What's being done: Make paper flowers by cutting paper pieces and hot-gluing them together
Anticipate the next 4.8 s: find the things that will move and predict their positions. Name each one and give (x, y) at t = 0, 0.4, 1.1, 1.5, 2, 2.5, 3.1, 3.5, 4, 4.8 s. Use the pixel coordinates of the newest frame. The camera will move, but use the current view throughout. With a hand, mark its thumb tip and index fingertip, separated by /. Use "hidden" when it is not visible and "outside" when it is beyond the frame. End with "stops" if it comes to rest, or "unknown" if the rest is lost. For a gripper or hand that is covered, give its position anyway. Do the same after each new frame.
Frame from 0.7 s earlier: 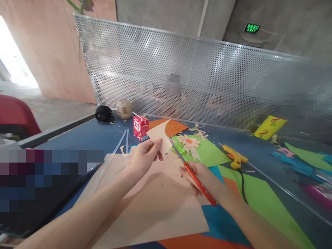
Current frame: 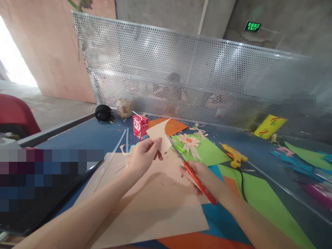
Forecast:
small peach paper piece: (160, 134) (160, 135) (161, 137) (164, 139) (164, 142) (165, 144) (166, 144) (167, 146) stops
left hand: (162, 139)/(158, 151) (161, 139)/(158, 151) (165, 141)/(164, 152) (167, 143)/(164, 156) (161, 139)/(158, 149) (162, 141)/(158, 152) (162, 140)/(159, 152) (165, 142)/(161, 154) (169, 145)/(161, 156) (166, 144)/(161, 154)

